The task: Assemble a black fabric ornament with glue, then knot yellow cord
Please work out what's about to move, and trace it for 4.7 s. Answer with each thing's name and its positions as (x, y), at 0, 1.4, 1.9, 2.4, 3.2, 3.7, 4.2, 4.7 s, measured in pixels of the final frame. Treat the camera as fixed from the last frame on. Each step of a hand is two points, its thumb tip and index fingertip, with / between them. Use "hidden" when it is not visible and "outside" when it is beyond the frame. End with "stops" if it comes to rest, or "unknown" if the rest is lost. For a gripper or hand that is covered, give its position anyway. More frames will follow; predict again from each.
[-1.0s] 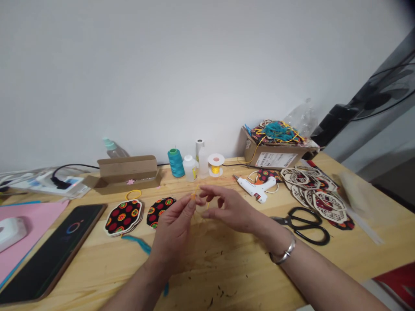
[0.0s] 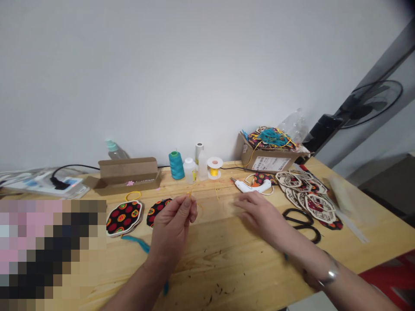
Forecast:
black scissors: (296, 225) (274, 253) (233, 252) (231, 257) (222, 242) (228, 237) (230, 240) (258, 229)
right hand: (243, 212)/(235, 208) (281, 258)/(263, 239) (245, 283)/(222, 259) (253, 232)/(216, 275) (245, 221)/(211, 243) (244, 217)/(218, 234) (237, 222)/(220, 238) (250, 228)/(240, 234)

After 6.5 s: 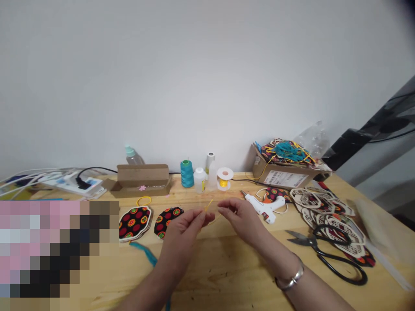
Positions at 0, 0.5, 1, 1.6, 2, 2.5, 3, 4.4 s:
black scissors: (326, 249) (326, 249) (326, 249) (326, 249) (326, 249) (327, 247) (320, 254) (206, 217)
yellow cord: (206, 212) (202, 219) (191, 225) (186, 220) (186, 218) (191, 220) (188, 220) (189, 214)
left hand: (206, 212)/(211, 215) (203, 221)/(205, 228) (190, 210)/(189, 211) (183, 204)/(183, 206) (183, 203)/(183, 202) (189, 210)/(188, 211) (187, 211)/(187, 212) (193, 210)/(198, 203)
right hand: (221, 206)/(219, 206) (221, 229)/(206, 226) (231, 216)/(219, 212) (287, 226)/(285, 233) (345, 255)/(322, 235) (336, 252)/(318, 233) (323, 262)/(309, 241) (194, 227)/(197, 217)

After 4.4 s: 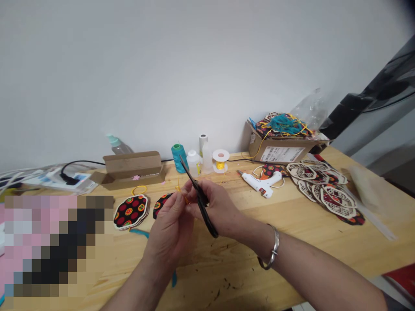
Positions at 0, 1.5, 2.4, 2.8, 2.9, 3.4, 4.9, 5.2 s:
black scissors: (200, 198) (265, 198) (239, 216) (248, 204) (249, 202) (254, 197) (273, 221) (273, 221)
yellow cord: (183, 197) (186, 192) (203, 200) (205, 199) (206, 198) (208, 197) (194, 199) (196, 200)
left hand: (186, 193)/(191, 186) (177, 189)/(178, 194) (196, 206)/(197, 206) (195, 207)/(197, 209) (196, 207)/(197, 209) (195, 206)/(196, 211) (193, 203)/(198, 209) (185, 196)/(187, 199)
right hand: (189, 209)/(191, 199) (253, 188)/(235, 207) (233, 193)/(219, 238) (241, 185)/(229, 226) (243, 184)/(230, 224) (246, 181)/(231, 218) (202, 203)/(196, 219) (211, 194)/(211, 201)

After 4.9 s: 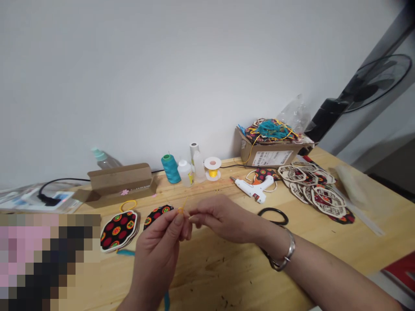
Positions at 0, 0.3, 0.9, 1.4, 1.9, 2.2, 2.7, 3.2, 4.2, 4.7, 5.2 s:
black scissors: (267, 228) (267, 228) (267, 228) (267, 228) (267, 228) (263, 237) (249, 230) (224, 221) (243, 232) (310, 216) (309, 216)
yellow cord: (184, 213) (187, 214) (196, 212) (194, 214) (193, 214) (193, 214) (194, 213) (195, 214) (191, 213) (194, 214) (196, 213)
left hand: (184, 218)/(188, 225) (175, 212)/(177, 214) (195, 213)/(198, 216) (195, 213)/(199, 218) (192, 212)/(199, 217) (192, 212)/(198, 217) (192, 211)/(199, 217) (195, 214)/(200, 219) (191, 213)/(197, 217) (195, 214)/(200, 218) (198, 215)/(203, 220)
right hand: (192, 218)/(187, 235) (203, 206)/(204, 213) (202, 206)/(202, 213) (263, 218)/(255, 220) (274, 235)/(262, 226) (278, 250)/(262, 230) (236, 239)/(242, 240) (213, 225)/(225, 239) (241, 243)/(255, 238) (317, 215)/(315, 220) (207, 202)/(203, 196)

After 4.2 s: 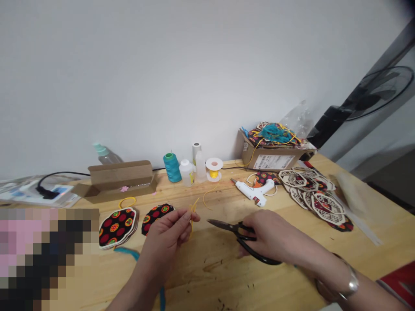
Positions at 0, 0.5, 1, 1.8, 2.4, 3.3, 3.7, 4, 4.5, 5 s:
black scissors: (245, 235) (311, 222) stops
yellow cord: (193, 213) (195, 214) (197, 214) (204, 222) (203, 222) (207, 222) (203, 218) stops
left hand: (192, 212)/(198, 217) (196, 214)/(201, 219) (199, 215)/(204, 220) (207, 220)/(209, 231) (204, 220)/(206, 227) (207, 222)/(209, 238) (203, 216)/(207, 230) (204, 218)/(206, 229) (203, 220)/(206, 226) (204, 220)/(207, 212)
right hand: (241, 246)/(255, 242) (318, 222)/(316, 226) (209, 202)/(205, 197) (206, 218)/(206, 221) (208, 214)/(206, 210) (209, 216)/(210, 221) (208, 216)/(206, 219) (207, 216)/(205, 218) (206, 218)/(203, 219) (205, 217)/(203, 222)

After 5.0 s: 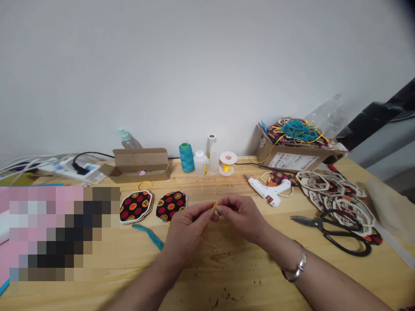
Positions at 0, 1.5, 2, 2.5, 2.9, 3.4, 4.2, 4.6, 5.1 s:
left hand: (216, 210)/(218, 203) (215, 209)/(216, 211) (214, 208)/(215, 218) (213, 207)/(212, 212) (214, 207)/(213, 211) (215, 209)/(215, 214) (218, 211)/(217, 219) (212, 207)/(210, 212) (214, 208)/(214, 213)

